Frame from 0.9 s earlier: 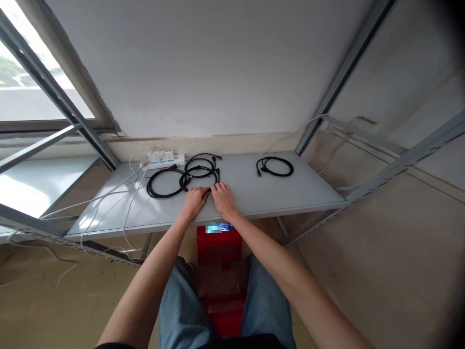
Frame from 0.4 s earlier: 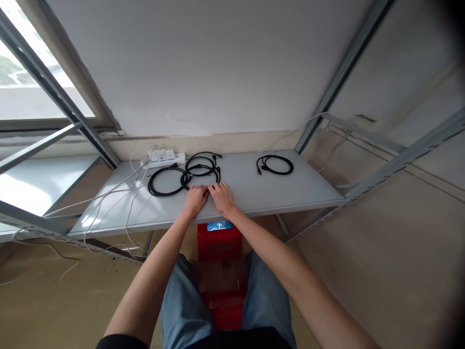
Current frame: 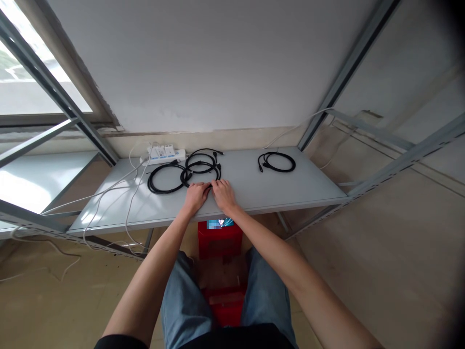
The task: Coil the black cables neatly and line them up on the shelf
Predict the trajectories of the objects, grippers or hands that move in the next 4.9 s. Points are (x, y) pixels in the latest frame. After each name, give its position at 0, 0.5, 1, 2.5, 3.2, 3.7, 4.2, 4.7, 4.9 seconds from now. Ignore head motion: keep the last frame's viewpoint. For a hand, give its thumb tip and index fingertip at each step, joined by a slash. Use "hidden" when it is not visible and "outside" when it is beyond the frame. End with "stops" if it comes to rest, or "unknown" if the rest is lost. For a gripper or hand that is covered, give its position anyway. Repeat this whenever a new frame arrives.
thin black twist tie: hidden hidden hidden hidden (213, 183) (228, 178) (236, 177) (249, 173) (249, 179)
right hand: (215, 187)/(212, 187) (215, 184)/(215, 186) (215, 185)/(214, 186) (211, 186)/(208, 188) (214, 182)/(212, 186) (232, 177)/(229, 179) (241, 176)/(242, 180) (251, 177)/(249, 179) (251, 182)/(251, 186)

